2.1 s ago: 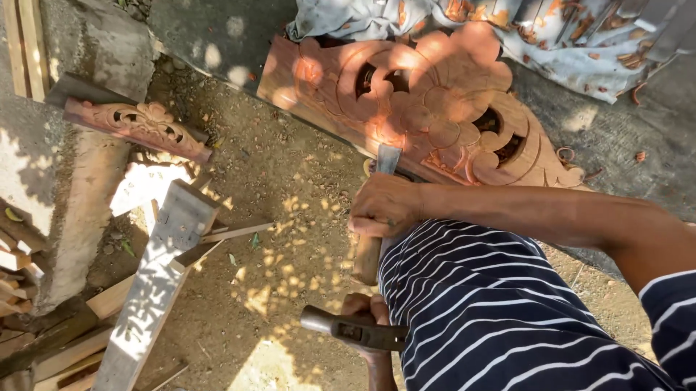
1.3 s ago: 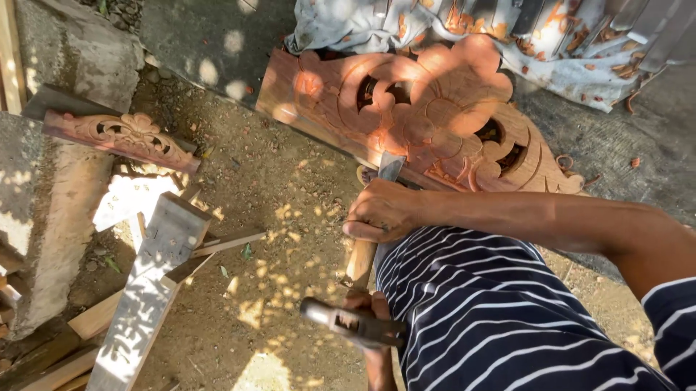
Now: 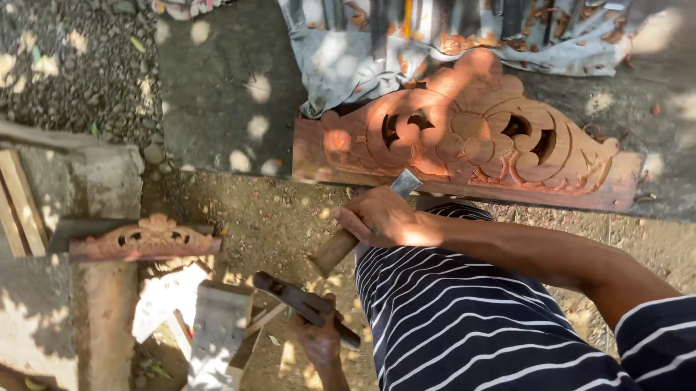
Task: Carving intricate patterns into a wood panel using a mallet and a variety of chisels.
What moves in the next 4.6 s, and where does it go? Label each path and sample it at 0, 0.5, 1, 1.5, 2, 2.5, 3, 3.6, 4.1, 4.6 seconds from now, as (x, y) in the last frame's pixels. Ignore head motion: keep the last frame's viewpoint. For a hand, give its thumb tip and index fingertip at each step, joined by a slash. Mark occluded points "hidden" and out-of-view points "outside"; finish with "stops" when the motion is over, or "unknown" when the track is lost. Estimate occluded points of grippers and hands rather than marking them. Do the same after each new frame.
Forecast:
wide chisel with wooden handle: (362, 225) (353, 202) (351, 193) (348, 180) (430, 185) (457, 170) (312, 234) (325, 238) (326, 234) (327, 230)
claw hammer with dark handle: (308, 306) (278, 281) (286, 260) (273, 252) (260, 259) (292, 259) (266, 318) (339, 311) (332, 308) (328, 303)
left hand: (329, 301)/(326, 302) (309, 275)/(301, 275) (314, 264)/(314, 263) (302, 250)/(297, 252) (277, 260)/(274, 255) (308, 269)/(300, 270) (291, 311)/(282, 307) (363, 316)/(340, 329) (342, 301)/(349, 305) (348, 294)/(335, 299)
right hand: (336, 215)/(353, 226) (329, 181)/(343, 200) (325, 179)/(347, 195) (325, 161)/(341, 179) (390, 210)/(410, 156) (439, 178)/(440, 156) (288, 245)/(312, 244) (309, 252)/(330, 247) (308, 248)/(332, 239) (308, 241)/(326, 233)

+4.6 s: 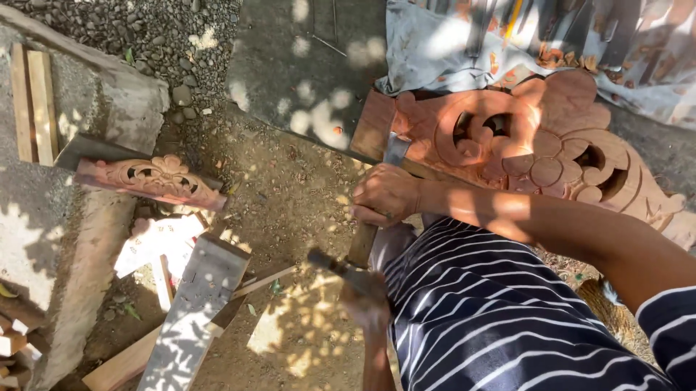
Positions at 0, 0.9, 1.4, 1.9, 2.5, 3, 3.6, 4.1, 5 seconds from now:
wide chisel with wooden handle: (376, 204) (369, 214) (372, 206) (372, 193) (369, 212) (370, 201) (372, 198) (367, 188) (485, 36)
claw hammer with dark handle: (350, 276) (345, 319) (360, 290) (345, 269) (333, 343) (350, 338) (347, 275) (339, 277) (317, 242)
left hand: (374, 272)/(357, 274) (369, 293)/(367, 298) (377, 280)/(379, 287) (370, 272)/(368, 268) (357, 299)/(351, 301) (380, 287)/(377, 298) (380, 282)/(388, 282) (367, 261)/(361, 258) (336, 245)/(328, 245)
right hand: (356, 211)/(373, 207) (348, 213)/(369, 213) (349, 212)/(371, 210) (345, 206)/(355, 198) (344, 212)/(373, 211) (345, 210)/(372, 209) (348, 207)/(369, 207) (341, 190)/(358, 194) (406, 122)/(421, 83)

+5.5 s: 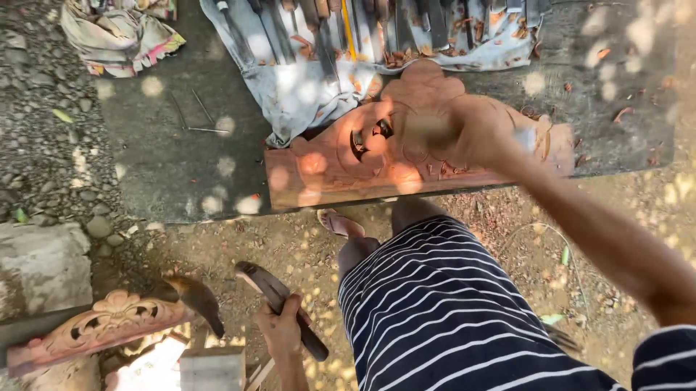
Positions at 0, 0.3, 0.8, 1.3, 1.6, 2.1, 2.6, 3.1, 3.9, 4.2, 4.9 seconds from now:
wide chisel with wooden handle: (468, 135) (436, 201) (498, 255) (419, 272) (400, 276) (391, 273) (456, 282) (565, 274) (533, 257) (543, 261) (520, 252)
claw hammer with dark handle: (281, 304) (335, 313) (460, 354) (426, 383) outside (401, 357) (354, 335) (439, 339) (482, 370) (517, 379) (492, 365)
left hand: (297, 294)/(297, 298) (347, 296)/(346, 302) (463, 343)/(458, 338) (432, 363)/(431, 364) (411, 390)/(408, 389) (413, 339)/(417, 334) (375, 327)/(370, 332) (452, 322)/(438, 315) (493, 338)/(493, 350) (521, 350)/(524, 358) (499, 333)/(493, 331)
right hand: (428, 151)/(441, 129) (413, 218)/(398, 176) (510, 309)/(499, 270) (409, 307)/(425, 274) (385, 306)/(403, 280) (369, 296)/(388, 276) (446, 318)/(462, 291) (559, 299)/(558, 283) (523, 282)/(528, 268) (531, 280)/(535, 270) (505, 271)/(514, 261)

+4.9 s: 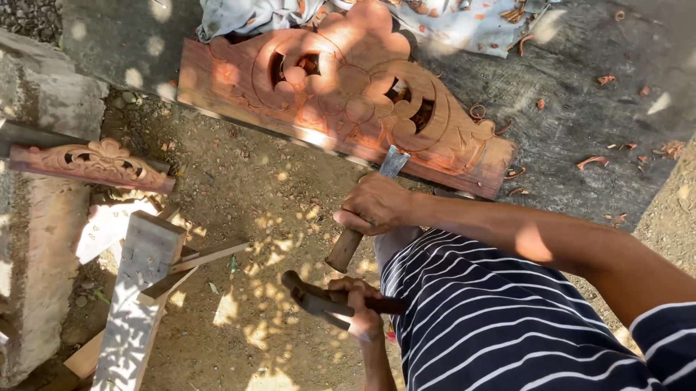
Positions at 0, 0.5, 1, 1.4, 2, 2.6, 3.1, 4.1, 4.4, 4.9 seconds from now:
wide chisel with wooden handle: (368, 210) (421, 170) (349, 208) (350, 207) (356, 194) (338, 199) (336, 196) (371, 112) (426, 126) (394, 186)
claw hammer with dark handle: (339, 302) (338, 296) (307, 323) (335, 296) (328, 277) (311, 291) (300, 289) (268, 245) (295, 276) (314, 289)
left hand: (359, 283)/(358, 281) (352, 288)/(352, 287) (330, 307)/(322, 303) (336, 291)/(331, 287) (341, 268)/(342, 268) (323, 278)/(318, 273) (318, 269)/(315, 266) (284, 241)/(286, 242) (305, 263)/(305, 263) (324, 277)/(324, 277)
right hand: (338, 216)/(365, 218) (378, 196)/(397, 196) (324, 209)/(346, 216) (324, 207)/(349, 215) (322, 192)/(350, 201) (307, 194)/(335, 206) (306, 189)/(334, 200) (368, 89)/(369, 91) (401, 129)/(409, 88) (373, 209)/(372, 168)

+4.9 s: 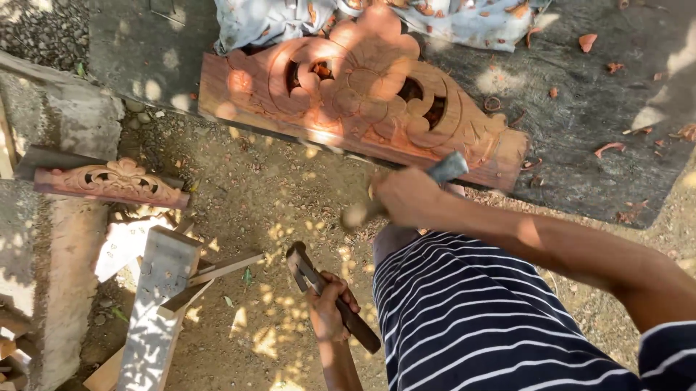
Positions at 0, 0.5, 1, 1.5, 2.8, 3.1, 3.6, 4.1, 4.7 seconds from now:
wide chisel with wooden handle: (405, 191) (328, 199) (321, 191) (326, 186) (396, 227) (453, 252) (442, 235) (435, 243) (444, 242)
claw hammer with dark handle: (328, 294) (297, 309) (246, 311) (295, 272) (321, 294) (353, 288) (381, 362) (403, 332) (403, 332)
left hand: (338, 282)/(338, 283) (310, 296)/(308, 296) (280, 294)/(278, 293) (309, 260)/(309, 260) (330, 282)/(330, 283) (369, 277)/(364, 275) (411, 338)/(399, 335) (417, 326)/(407, 327) (419, 324)/(416, 321)
right hand: (385, 215)/(383, 174) (300, 208)/(319, 213) (289, 190)/(322, 203) (294, 184)/(326, 196) (362, 233)/(391, 239) (424, 258)/(439, 262) (415, 238)/(432, 245) (407, 246)/(434, 247) (414, 253)/(440, 255)

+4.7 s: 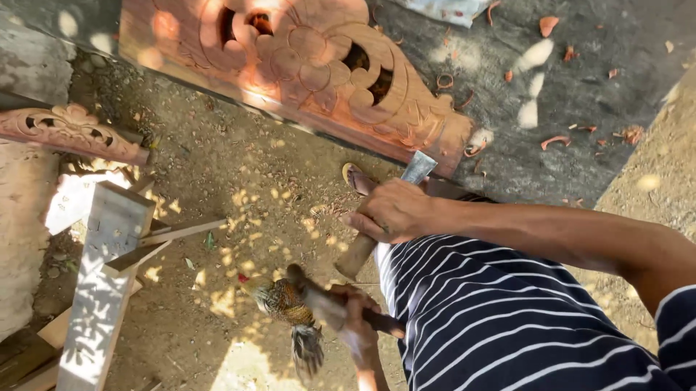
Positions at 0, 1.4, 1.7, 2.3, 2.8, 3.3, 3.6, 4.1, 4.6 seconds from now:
wide chisel with wooden handle: (383, 216) (366, 216) (364, 213) (368, 208) (369, 200) (370, 199) (371, 199) (391, 188) (431, 270)
claw hammer with dark handle: (339, 305) (316, 304) (302, 319) (333, 295) (318, 302) (315, 319) (329, 309) (360, 278) (330, 303)
left hand: (356, 298)/(354, 294) (330, 290)/(329, 289) (327, 309)/(323, 308) (348, 283)/(344, 274) (330, 292)/(331, 296) (337, 301)/(333, 299) (352, 295)/(350, 295) (378, 281)/(373, 269) (340, 291)/(339, 288)
right hand: (349, 225)/(380, 230) (332, 216)/(364, 224) (332, 210)/(366, 220) (335, 205)/(362, 215) (333, 203)/(363, 211) (333, 201)/(371, 207) (339, 200)/(375, 204) (354, 203)/(391, 205) (393, 287)/(427, 278)

